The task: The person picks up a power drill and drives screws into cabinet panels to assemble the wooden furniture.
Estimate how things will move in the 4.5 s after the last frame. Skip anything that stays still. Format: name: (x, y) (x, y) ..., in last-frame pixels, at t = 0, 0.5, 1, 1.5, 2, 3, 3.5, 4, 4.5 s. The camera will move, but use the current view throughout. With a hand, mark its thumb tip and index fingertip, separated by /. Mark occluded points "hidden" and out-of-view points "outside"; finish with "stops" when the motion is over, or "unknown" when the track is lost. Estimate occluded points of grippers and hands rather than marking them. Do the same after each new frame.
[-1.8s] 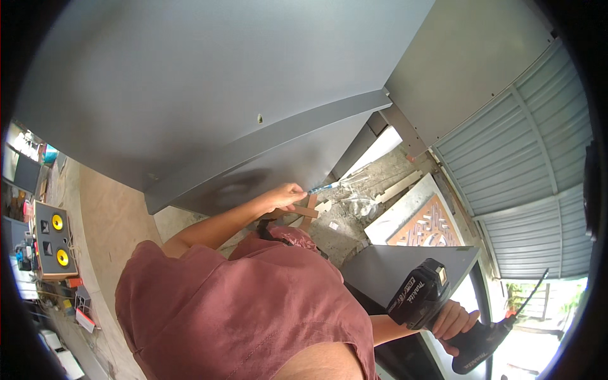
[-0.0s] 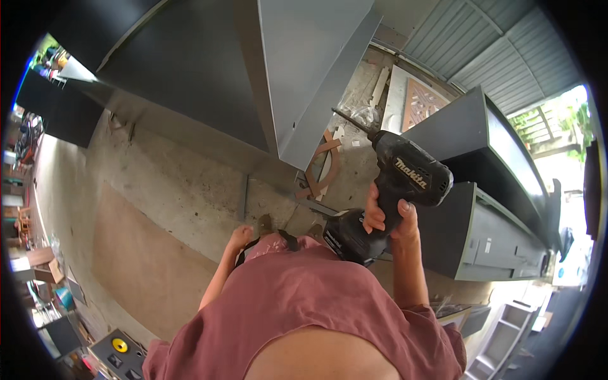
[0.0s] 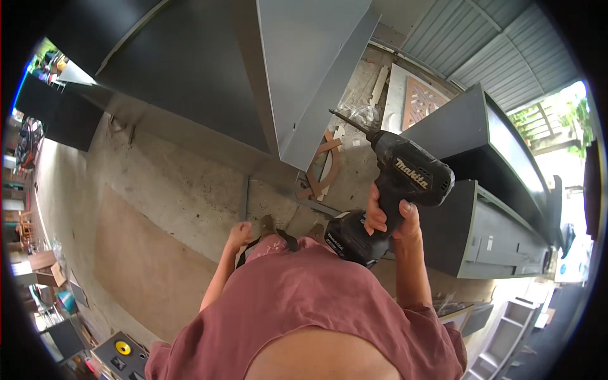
black Makita cordless drill: (394, 191) (373, 201) (368, 200) (395, 186) (412, 109) (396, 109) (414, 222) (239, 250) (127, 143)
left hand: (250, 226)/(249, 228) (229, 252)/(230, 256) (235, 232)/(234, 234) (237, 232)/(235, 235) (243, 236)/(243, 238) (258, 255)/(256, 257) (214, 249)/(217, 257) (186, 229)/(188, 232) (172, 252)/(174, 257)
right hand: (407, 206)/(373, 193) (377, 220)/(349, 206) (371, 218)/(346, 207) (401, 205)/(372, 191) (411, 101)/(401, 107) (397, 110)/(388, 109) (404, 228)/(388, 201) (244, 281)/(230, 253) (121, 148)/(131, 144)

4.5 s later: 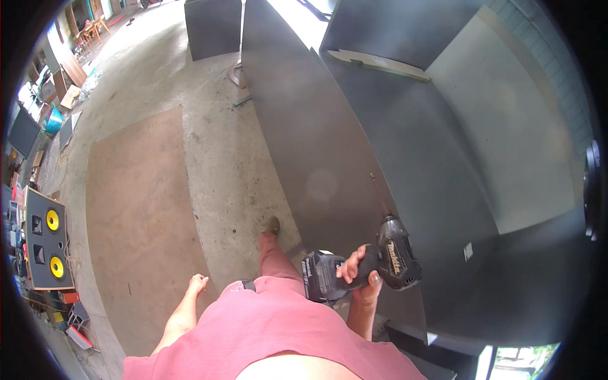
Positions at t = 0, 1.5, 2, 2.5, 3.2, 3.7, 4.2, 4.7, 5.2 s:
black Makita cordless drill: (372, 263) (224, 31) (219, 15) (216, 5) outside outside outside outside outside
left hand: (209, 276)/(206, 279) (168, 96)/(169, 101) (176, 80)/(176, 84) (177, 55)/(178, 59) (175, 16)/(176, 19) outside outside outside/(180, 4) outside/(179, 0)
right hand: (375, 274)/(361, 253) (212, 37)/(218, 35) unknown

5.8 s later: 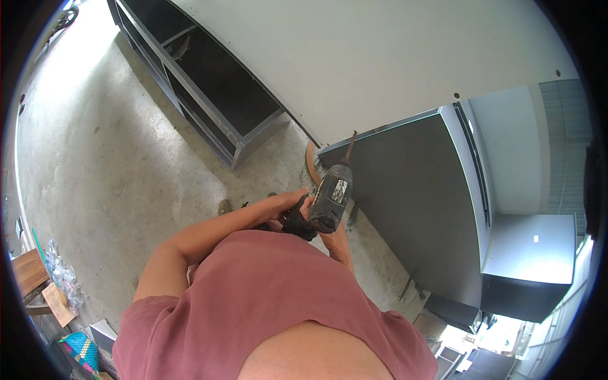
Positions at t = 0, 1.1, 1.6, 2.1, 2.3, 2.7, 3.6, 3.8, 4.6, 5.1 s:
black Makita cordless drill: (323, 202) hidden hidden hidden hidden (573, 183) (543, 177) (508, 188) (363, 222) (293, 169)

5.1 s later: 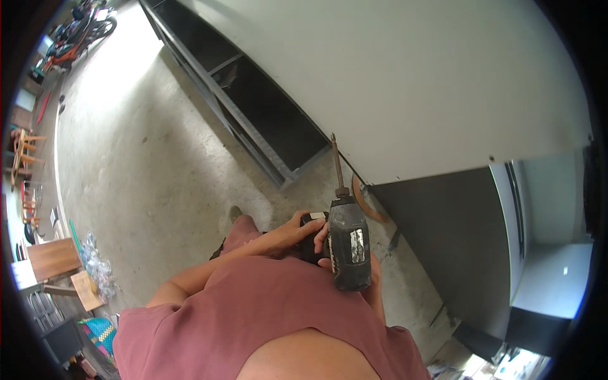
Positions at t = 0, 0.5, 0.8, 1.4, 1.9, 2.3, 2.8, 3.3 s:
black Makita cordless drill: (339, 242) (236, 159) (191, 121) (185, 75) (179, 60) (171, 54) (133, 33) outside
left hand: (323, 219)/(314, 217) (209, 155)/(215, 158) (173, 122)/(181, 124) (171, 74)/(179, 84) (168, 60)/(175, 72) (161, 54)/(170, 67) (127, 39)/(139, 47) (112, 2)/(129, 5)
right hand: (319, 264)/(322, 243) (209, 155)/(219, 145) (169, 111)/(178, 106) (172, 67)/(179, 66) (169, 51)/(175, 51) (162, 46)/(166, 46) (120, 29)/(126, 29) (102, 1)/outside

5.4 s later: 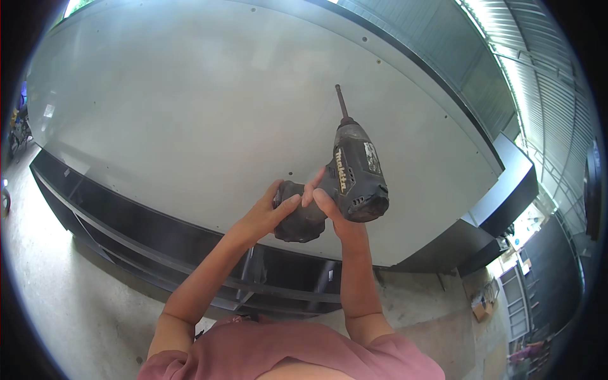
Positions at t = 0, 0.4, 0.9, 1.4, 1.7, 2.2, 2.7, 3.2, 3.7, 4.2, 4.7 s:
black Makita cordless drill: (337, 185) (343, 173) (360, 137) (382, 191) (375, 281) (309, 320) (225, 328) (176, 248) (153, 207) (160, 225) (169, 261)
left hand: (300, 195)/(284, 183) (301, 181)/(287, 170) (322, 152)/(310, 153) (337, 189)/(320, 177) (339, 263)/(329, 241) (283, 312)/(279, 309) (204, 320)/(208, 317) (149, 256)/(159, 238) (132, 226)/(140, 209) (139, 239)/(145, 223) (154, 259)/(155, 240)
right hand: (312, 192)/(316, 176) (316, 175)/(321, 162) (349, 127)/(344, 132) (361, 195)/(365, 177) (347, 298)/(363, 266) (286, 323)/(297, 310) (204, 327)/(212, 317) (148, 251)/(159, 235) (121, 214)/(134, 199) (131, 233)/(139, 217) (143, 271)/(143, 250)

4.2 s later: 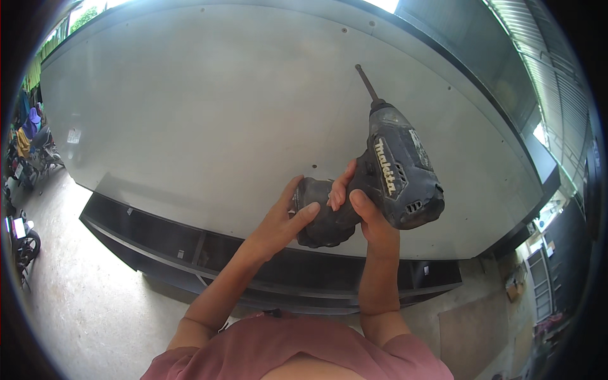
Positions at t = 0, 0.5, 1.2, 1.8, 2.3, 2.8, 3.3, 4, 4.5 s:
black Makita cordless drill: (375, 180) (354, 231) (327, 230) (309, 241) (305, 235) (304, 235) (254, 209) (230, 283) (166, 332)
left hand: (316, 203)/(299, 179) (312, 230)/(297, 203) (301, 235)/(291, 222) (292, 248)/(282, 241) (289, 242)/(281, 241) (288, 239)/(280, 239) (259, 207)/(266, 214) (231, 272)/(244, 277) (162, 323)/(174, 324)
right hand: (347, 193)/(349, 167) (321, 251)/(330, 219) (313, 241)/(309, 226) (295, 246)/(296, 240) (293, 237)/(294, 235) (292, 234)/(293, 232) (242, 217)/(245, 203) (218, 286)/(226, 281) (148, 329)/(151, 330)

